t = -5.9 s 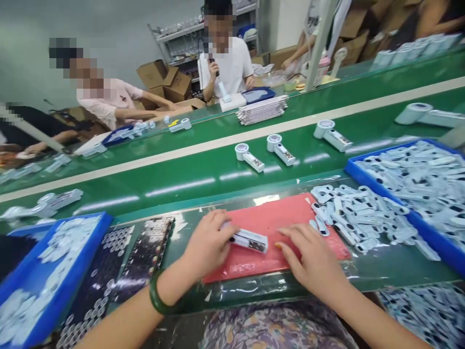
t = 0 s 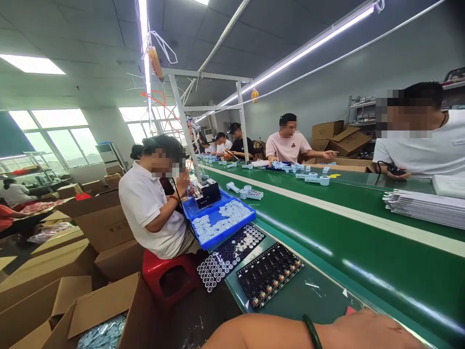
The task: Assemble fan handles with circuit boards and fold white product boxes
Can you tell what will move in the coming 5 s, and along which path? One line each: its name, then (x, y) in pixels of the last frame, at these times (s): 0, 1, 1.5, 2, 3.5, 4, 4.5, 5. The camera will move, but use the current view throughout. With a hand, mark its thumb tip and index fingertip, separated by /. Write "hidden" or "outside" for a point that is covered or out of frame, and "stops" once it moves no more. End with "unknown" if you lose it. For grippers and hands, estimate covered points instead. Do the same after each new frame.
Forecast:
stack of flat white boxes: (426, 207) (426, 207) (426, 207) (422, 198) (343, 190) (243, 248) (240, 251) (240, 249)

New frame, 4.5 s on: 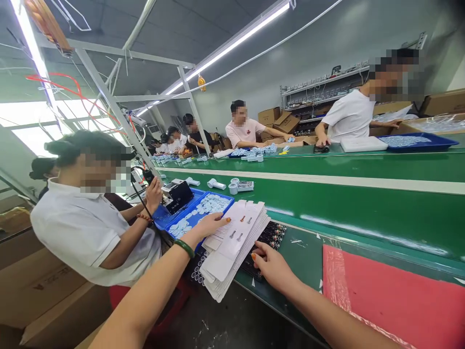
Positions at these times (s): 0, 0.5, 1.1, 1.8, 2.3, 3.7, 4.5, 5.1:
stack of flat white boxes: (232, 244) (234, 242) (245, 236) stops
white product box: hidden hidden (366, 281) outside (434, 334) outside (442, 271) (428, 230)
left hand: (234, 223)/(230, 218) (230, 237)/(237, 221) (320, 255)/(324, 228) (366, 318)/(406, 318) unknown
right hand: (252, 256)/(250, 242) (268, 244)/(263, 241) (415, 278)/(369, 258) outside outside/(416, 290) outside (405, 287)/(451, 235) (424, 249)/(406, 238)

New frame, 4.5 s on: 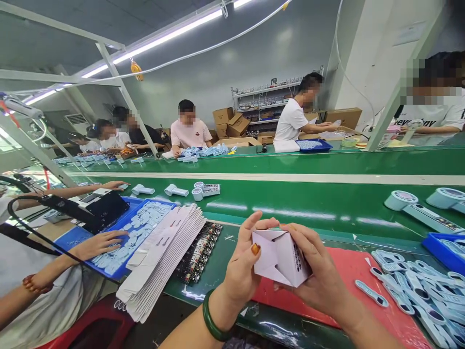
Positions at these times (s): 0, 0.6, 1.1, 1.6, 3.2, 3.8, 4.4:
white product box: (280, 256) (295, 220) (334, 204) (385, 184) stops
white product box: hidden hidden hidden (168, 230) (262, 339) (270, 277) (301, 267)
left hand: (260, 245)/(261, 215) (258, 220)/(261, 215) (179, 247)/(173, 230) (163, 257)/(178, 239) outside/(250, 311) (247, 292)/(237, 240) (263, 271)/(280, 256)
right hand: (274, 269)/(287, 228) (293, 234)/(291, 225) unknown

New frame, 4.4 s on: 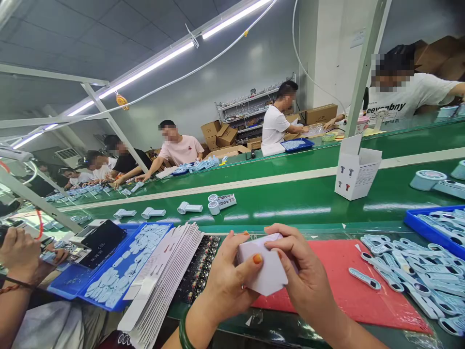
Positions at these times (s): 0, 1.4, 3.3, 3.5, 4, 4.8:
white product box: (263, 264) (258, 271) (353, 171) stops
white product box: hidden hidden hidden hidden (167, 258) (254, 330)
left hand: (257, 276)/(261, 258) (257, 269)/(249, 239) (167, 275)/(157, 262) (162, 277)/(158, 264) (155, 291)/(164, 271) (238, 320)/(238, 279)
right hand: (273, 254)/(267, 250) (266, 291)/(261, 242) unknown

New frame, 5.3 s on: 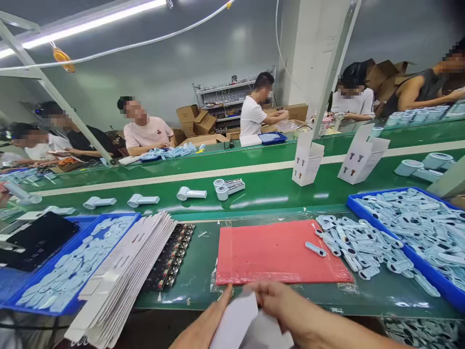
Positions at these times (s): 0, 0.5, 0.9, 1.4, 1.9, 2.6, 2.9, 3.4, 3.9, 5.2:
white product box: (247, 326) (233, 265) (262, 255) (256, 236) (244, 255) (238, 256) (268, 234) (284, 175) (305, 152) (316, 157)
light blue fan body with circuit board: (231, 190) (231, 190) (231, 190) (231, 190) (231, 190) (231, 190) (231, 190) (245, 183) (254, 179) (272, 247)
light blue handle cover: (315, 249) (315, 249) (315, 249) (315, 249) (315, 249) (315, 249) (315, 249) (315, 249) (315, 249) (273, 245)
right hand: (249, 300)/(242, 294) (264, 279)/(258, 252) (265, 241)/(265, 219) (285, 236)/(274, 199) (246, 276)/(249, 225) (247, 280)/(245, 232) (276, 262)/(268, 207) (305, 215)/(295, 200) (300, 165)/(312, 156) (277, 240)/(276, 237)

